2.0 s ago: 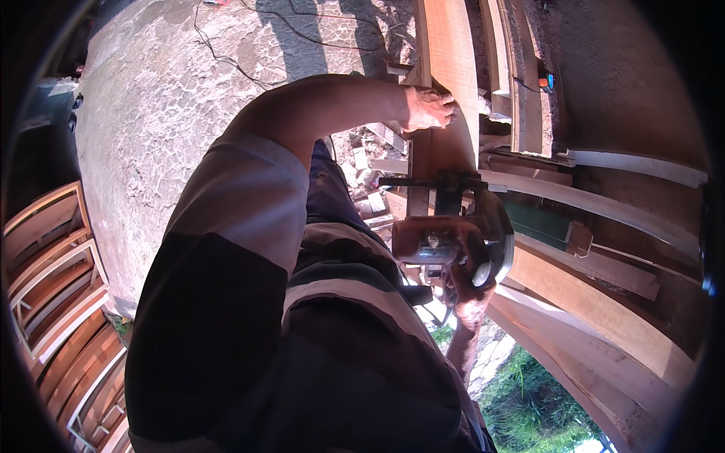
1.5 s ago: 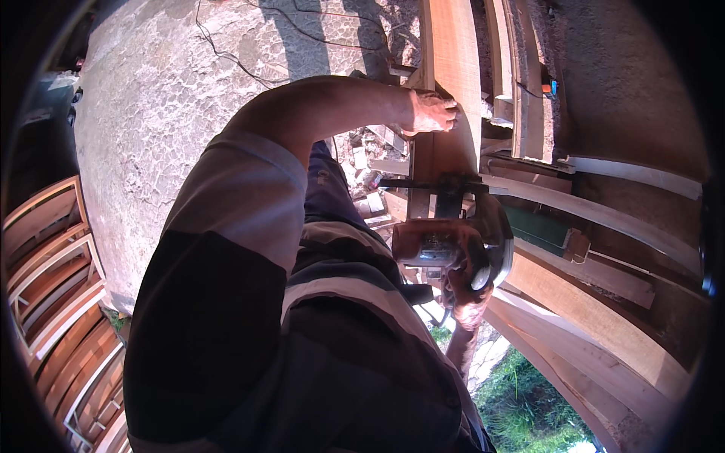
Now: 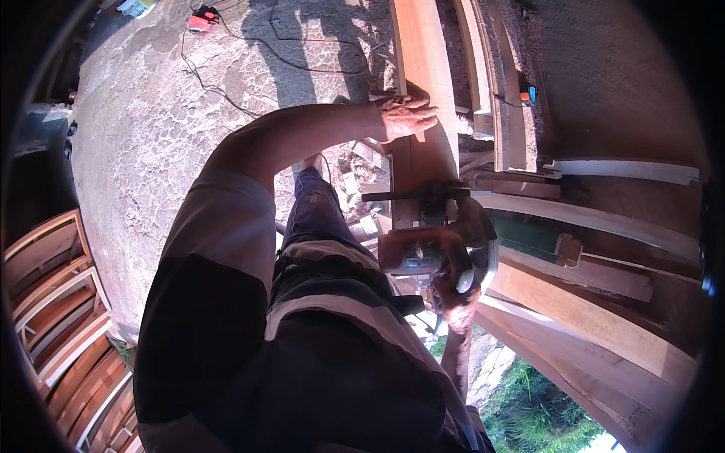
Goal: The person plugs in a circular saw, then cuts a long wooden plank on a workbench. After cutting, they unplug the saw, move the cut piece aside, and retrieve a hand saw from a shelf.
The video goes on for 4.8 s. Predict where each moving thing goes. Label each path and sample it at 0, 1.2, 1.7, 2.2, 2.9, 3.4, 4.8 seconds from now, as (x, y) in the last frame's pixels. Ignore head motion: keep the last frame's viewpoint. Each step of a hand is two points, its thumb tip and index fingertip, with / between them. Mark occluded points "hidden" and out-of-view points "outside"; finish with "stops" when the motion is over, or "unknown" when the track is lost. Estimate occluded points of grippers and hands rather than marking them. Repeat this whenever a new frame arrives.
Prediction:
circular saw: (439, 243) (444, 193) (436, 170) (435, 140) (433, 123) (445, 104) (441, 79)
left hand: (400, 137)/(429, 122) (363, 139)/(350, 129) (377, 178)/(372, 186) (371, 143)/(371, 157) (358, 101)/(360, 122) (347, 117)/(359, 134) (316, 155)/(320, 150)
right hand: (440, 279)/(447, 264) (434, 231)/(442, 208) (428, 206)/(441, 174) (421, 168)/(440, 147) (409, 132)/(420, 125) (420, 119)/(418, 116) (417, 77)/(414, 75)

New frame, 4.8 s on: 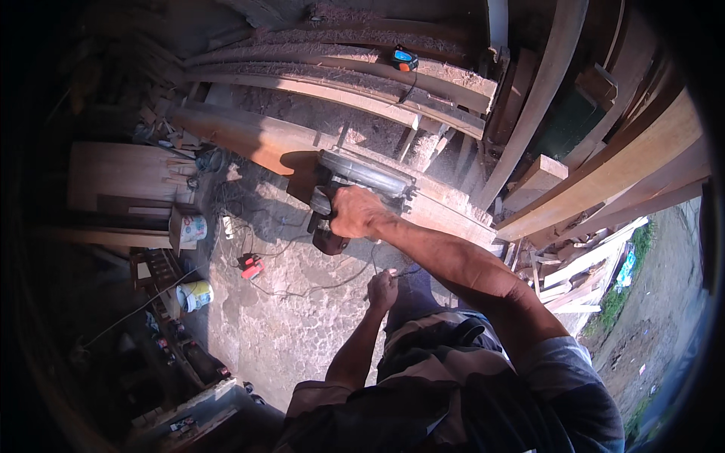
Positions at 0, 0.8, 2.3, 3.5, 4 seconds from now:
circular saw: (351, 190) (323, 175) (282, 154) (261, 143) (254, 139)
left hand: (393, 275)/(391, 269) (351, 254)/(349, 250) (274, 191)/(291, 191) (257, 179)/(272, 179) (248, 174)/(263, 174)
right hand: (341, 219)/(342, 212) (315, 199)/(317, 192) (277, 169)/(278, 156) (257, 157)/(258, 150) (252, 152)/(254, 143)

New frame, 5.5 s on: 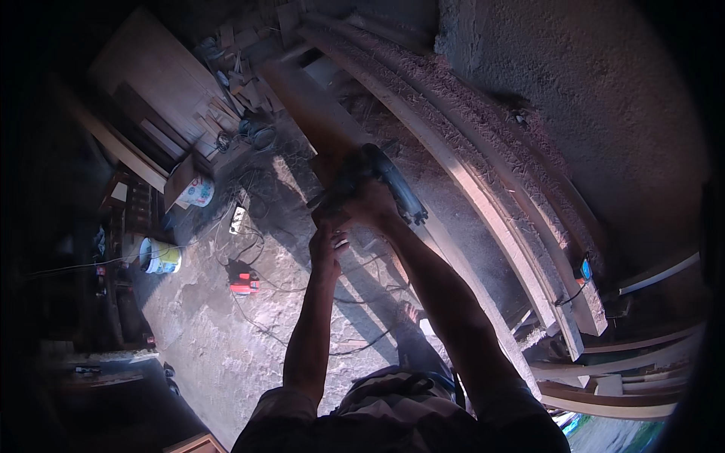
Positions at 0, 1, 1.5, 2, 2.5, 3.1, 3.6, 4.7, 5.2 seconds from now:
circular saw: (365, 185) (342, 155) (333, 143) (327, 135) (316, 121) (305, 108) (298, 100) (285, 82) (282, 77)
left hand: (324, 221)/(333, 222) (299, 187)/(309, 191) (295, 176)/(304, 181) (284, 165)/(294, 168) (281, 151)/(290, 156) (277, 137)/(286, 142) (271, 126)/(280, 130) (264, 108)/(271, 113) (263, 104)/(269, 108)
right hand: (346, 200)/(354, 191) (322, 167)/(329, 158) (309, 152)/(319, 148) (298, 142)/(307, 134) (294, 129)/(300, 122) (293, 117)/(299, 113) (291, 109)/(295, 103) (269, 83)/(276, 78) (269, 80)/(274, 74)

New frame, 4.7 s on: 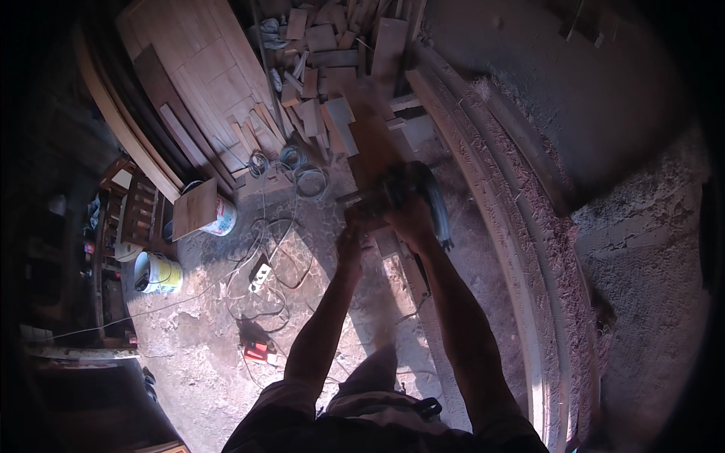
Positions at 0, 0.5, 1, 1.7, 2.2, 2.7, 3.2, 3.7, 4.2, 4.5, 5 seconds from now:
circular saw: (402, 198) (395, 179) (383, 161) (373, 136) (370, 126) (362, 115) (352, 108) (279, 176) (263, 223) (291, 216) (302, 212)
left hand: (355, 222)/(360, 224) (351, 205)/(355, 206) (344, 184)/(349, 187) (336, 159)/(340, 162) (330, 147)/(336, 149) (327, 134)/(331, 138) (306, 141)/(310, 134) (253, 220)/(262, 216) (309, 318)/(298, 313) (306, 313)/(298, 310) (299, 313)/(297, 313)
right hand: (386, 208)/(393, 192) (381, 188)/(387, 174) (371, 170)/(378, 157) (362, 144)/(369, 133) (355, 129)/(364, 122) (349, 117)/(357, 111) (342, 139)/(349, 113) (272, 197)/(276, 179) (278, 229)/(278, 224) (300, 242)/(294, 235) (311, 235)/(310, 231)

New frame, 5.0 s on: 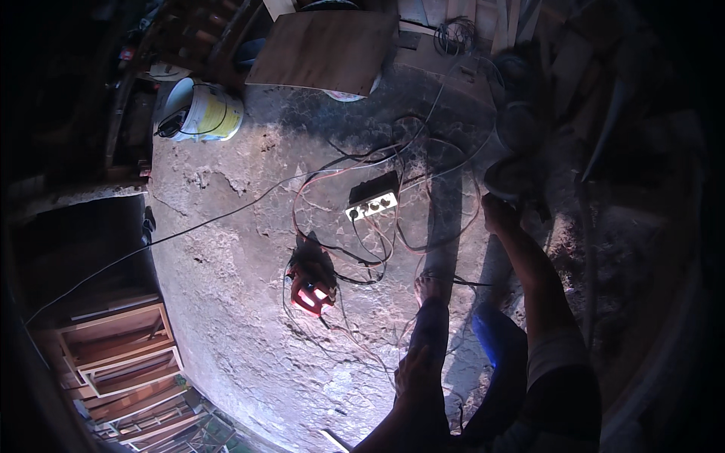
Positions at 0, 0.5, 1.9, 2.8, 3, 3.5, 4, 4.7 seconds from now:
circular saw: (513, 187) (480, 197) (483, 187) stops
left hand: (437, 360)/(429, 349) (432, 361)/(423, 349) (586, 416)/(613, 396) (580, 440)/(617, 429) outside unknown
right hand: (491, 213)/(492, 205) (460, 217)/(464, 218) outside outside outside unknown

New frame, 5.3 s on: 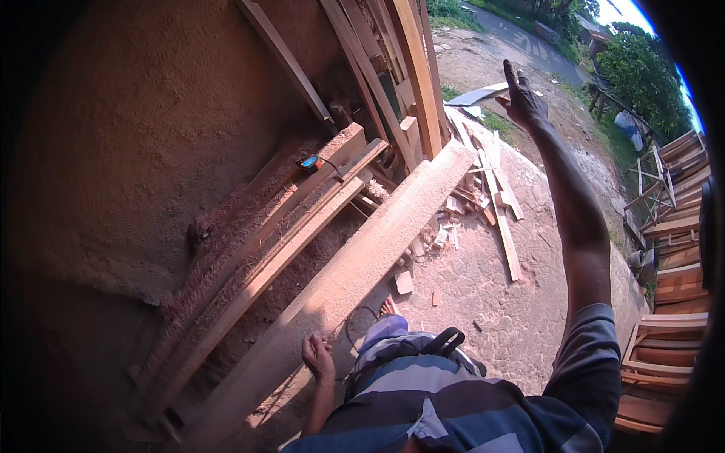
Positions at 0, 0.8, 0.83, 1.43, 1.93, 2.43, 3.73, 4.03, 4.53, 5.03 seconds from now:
long wide wooden plank: (357, 266) (365, 292) (367, 291) (374, 295) (343, 310) (320, 316) (306, 313) (310, 311) (320, 298) (320, 298)
left hand: (313, 335)/(320, 336) (291, 381)/(297, 382) (295, 380)/(303, 380) (336, 328)/(332, 327) (341, 322)/(344, 321) (339, 317)/(338, 323) (348, 268)/(350, 283) (335, 280)/(333, 298) (374, 297)/(369, 306) (509, 313)/(510, 302)
right hand: (495, 91)/(500, 62) (395, 205)/(393, 196) (402, 196)/(402, 186) (388, 151)/(390, 146) (345, 139)/(347, 135) (404, 207)/(386, 203) (446, 198)/(435, 193) (437, 205)/(424, 196) (427, 207)/(403, 206) (436, 300)/(423, 309)

